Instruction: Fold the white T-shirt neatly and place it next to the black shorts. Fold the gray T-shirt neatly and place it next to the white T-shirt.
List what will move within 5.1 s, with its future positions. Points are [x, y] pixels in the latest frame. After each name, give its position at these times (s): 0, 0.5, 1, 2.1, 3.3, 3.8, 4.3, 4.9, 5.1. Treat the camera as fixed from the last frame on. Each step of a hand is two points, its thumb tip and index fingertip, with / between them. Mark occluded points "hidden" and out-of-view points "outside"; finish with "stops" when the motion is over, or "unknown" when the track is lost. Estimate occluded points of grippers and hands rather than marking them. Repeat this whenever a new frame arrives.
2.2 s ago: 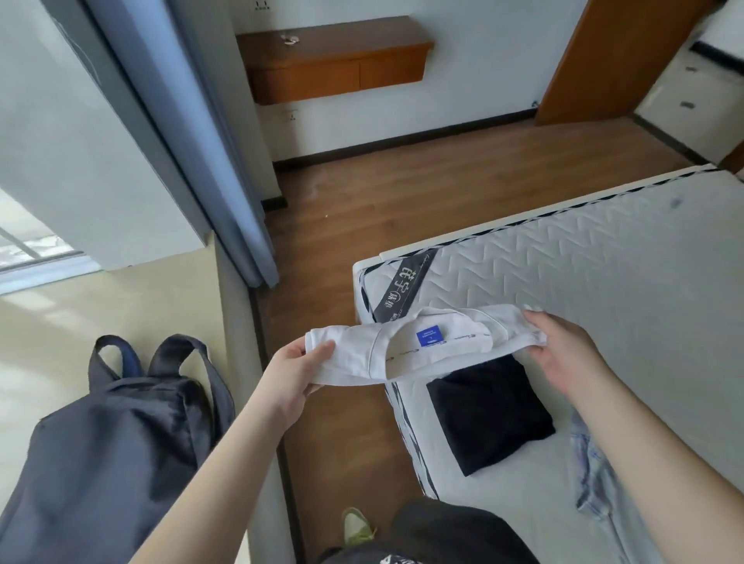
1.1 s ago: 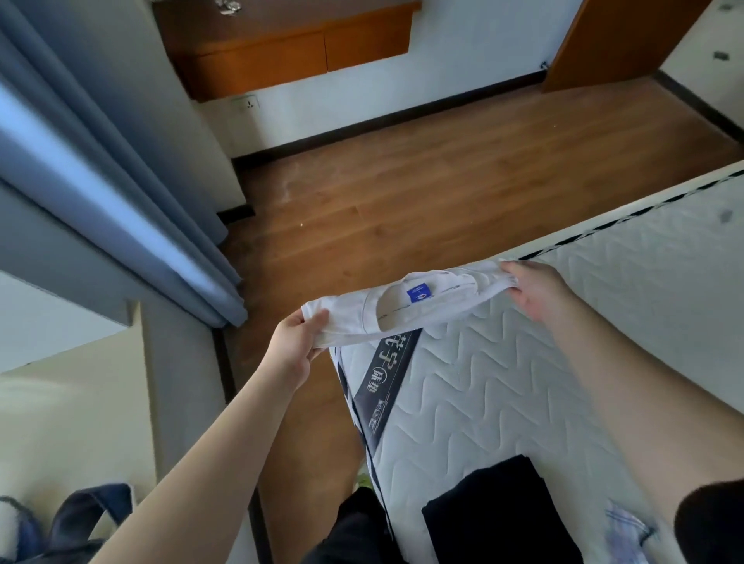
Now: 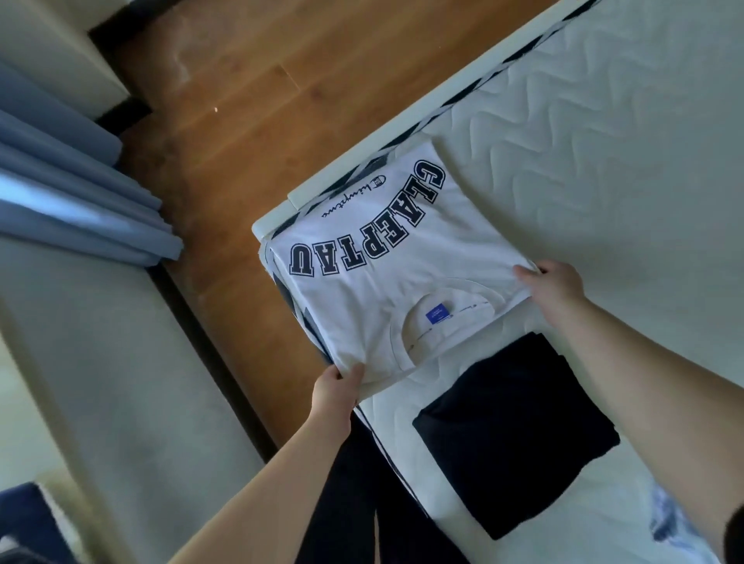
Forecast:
white T-shirt with black lettering: [389, 258] [414, 285] [412, 276] [414, 279] [407, 281] [423, 286] stops
left hand: [359, 364]/[359, 370] [378, 392]/[377, 405] [361, 359]/[355, 384] [318, 254]/[307, 244] [366, 287]/[360, 256] [558, 423]/[563, 302] unknown
right hand: [513, 268]/[519, 280] [542, 313]/[538, 311] [536, 292]/[544, 271] [446, 161]/[453, 156] [458, 240]/[475, 204] outside outside unknown

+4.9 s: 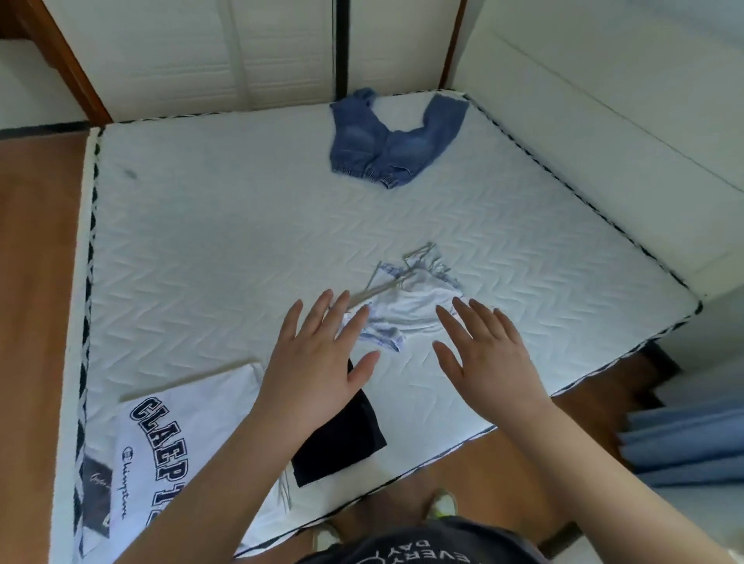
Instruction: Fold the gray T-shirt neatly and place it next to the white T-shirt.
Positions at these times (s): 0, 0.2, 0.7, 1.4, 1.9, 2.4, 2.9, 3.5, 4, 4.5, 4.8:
gray T-shirt with plaid trim: [405, 302] [405, 302] [405, 302] [405, 302] [405, 302] [405, 302] [405, 303] [415, 294] [428, 278] [470, 257] [487, 255]
left hand: [372, 350]/[359, 313] [427, 346]/[411, 311] [568, 329]/[533, 294] [477, 289]/[456, 270] [466, 271]/[449, 252] [427, 311]/[413, 292] [395, 336]/[380, 340] [413, 316]/[413, 315] [436, 319]/[421, 305] [463, 258]/[461, 252] [478, 210]/[487, 216]
right hand: [440, 342]/[444, 314] [499, 351]/[502, 326] [611, 335]/[592, 308] [531, 268]/[526, 249] [506, 255]/[496, 245] [453, 287]/[443, 272] [419, 332]/[409, 317] [414, 328]/[412, 325] [458, 275]/[448, 279] [518, 216]/[507, 216] [540, 203]/[534, 197]

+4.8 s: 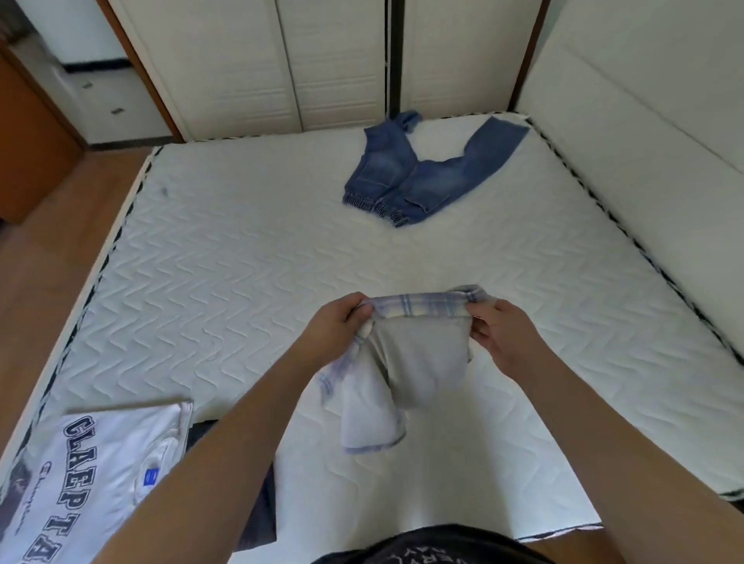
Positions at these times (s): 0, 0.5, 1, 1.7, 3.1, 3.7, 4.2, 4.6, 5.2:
gray T-shirt with plaid trim: [407, 355] [390, 346] [407, 308] [490, 306] [434, 360] [419, 291] [411, 331] stops
left hand: [368, 308]/[370, 320] [394, 249]/[392, 264] [357, 236]/[339, 234] [435, 182]/[429, 196] [375, 269]/[375, 265] [363, 218]/[369, 213] [383, 301]/[382, 281] [418, 405]/[411, 389] [409, 431]/[407, 425]
right hand: [465, 309]/[455, 299] [464, 321]/[478, 318] [500, 236]/[524, 237] [610, 213]/[628, 225] [474, 260]/[489, 266] [441, 211]/[434, 207] [418, 290]/[417, 276] [429, 393]/[426, 375] [458, 419]/[450, 410]

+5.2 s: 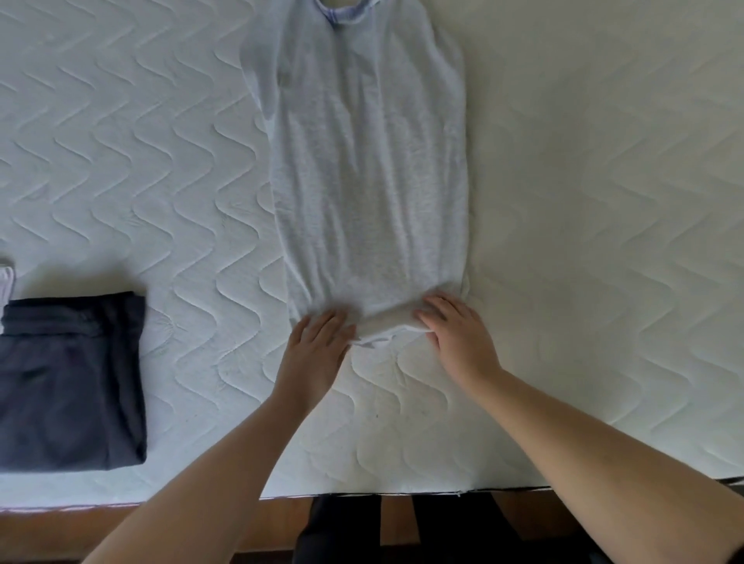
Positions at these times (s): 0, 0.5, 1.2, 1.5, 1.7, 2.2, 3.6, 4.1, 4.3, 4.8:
gray T-shirt with plaid trim: [372, 174] [368, 166] [370, 166] [366, 169] [365, 170] [369, 173] [375, 166] [373, 193] [396, 233] [409, 269]
left hand: [346, 346]/[348, 332] [350, 296]/[332, 281] [267, 349]/[269, 316] [237, 354]/[248, 313] [230, 351]/[236, 314] [252, 350]/[257, 347] [136, 352]/[158, 329] outside/[16, 328] outside outside
right hand: [431, 332]/[422, 316] [411, 317]/[425, 292] [484, 291]/[496, 266] [531, 301]/[524, 279] [548, 293]/[547, 263] [544, 304]/[540, 313] [654, 290]/[651, 256] outside/[734, 288] outside outside

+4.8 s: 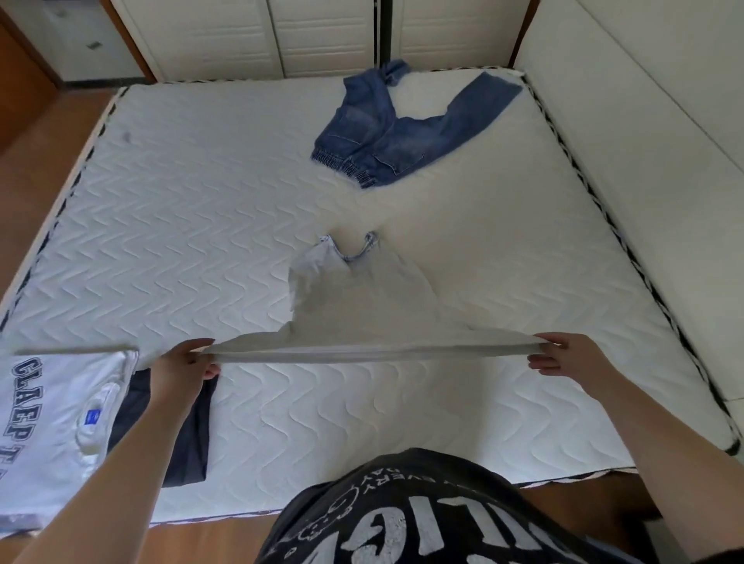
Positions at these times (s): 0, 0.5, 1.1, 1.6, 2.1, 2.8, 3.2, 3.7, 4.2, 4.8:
gray T-shirt with plaid trim: [363, 308] [363, 283] [367, 178] [369, 151] [370, 29] [388, 255] [386, 306] [383, 335] [385, 350] [385, 344]
left hand: [203, 358]/[214, 344] [214, 274]/[226, 261] [175, 33]/[167, 23] outside outside [270, 304]/[268, 300] [283, 407]/[286, 410] [272, 461]/[273, 465] [276, 486]/[271, 493] [280, 471]/[272, 468]
right hand: [542, 348]/[531, 340] [532, 250]/[529, 247] [578, 34]/[574, 29] outside outside [518, 295]/[516, 293] [508, 386]/[509, 389] [512, 438]/[514, 441] [513, 464]/[522, 465] [508, 445]/[521, 444]

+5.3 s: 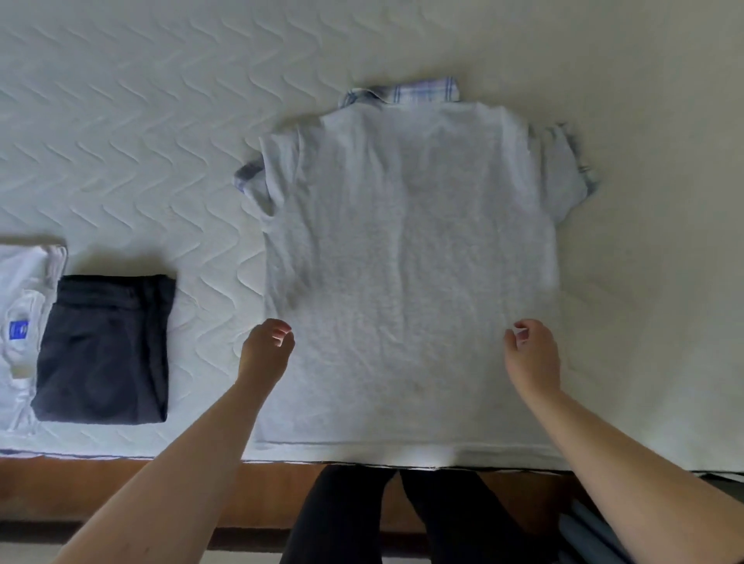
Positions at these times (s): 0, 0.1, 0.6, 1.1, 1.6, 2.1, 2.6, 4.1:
gray T-shirt with plaid trim: [409, 273] [409, 273] [409, 273] [411, 251] [397, 247] [403, 257] [406, 257] [401, 249]
left hand: [289, 337]/[288, 333] [288, 311]/[287, 306] [240, 189]/[230, 181] [265, 182]/[257, 190] [217, 205]/[211, 214] [231, 217]/[230, 222] [234, 225]/[241, 225] [231, 167]/[226, 167]
right hand: [509, 334]/[517, 329] [484, 312]/[491, 304] [362, 228]/[366, 209] [307, 168]/[312, 139] [302, 170]/[308, 143] [302, 172]/[300, 152] [298, 192]/[297, 171] [297, 167]/[296, 141]

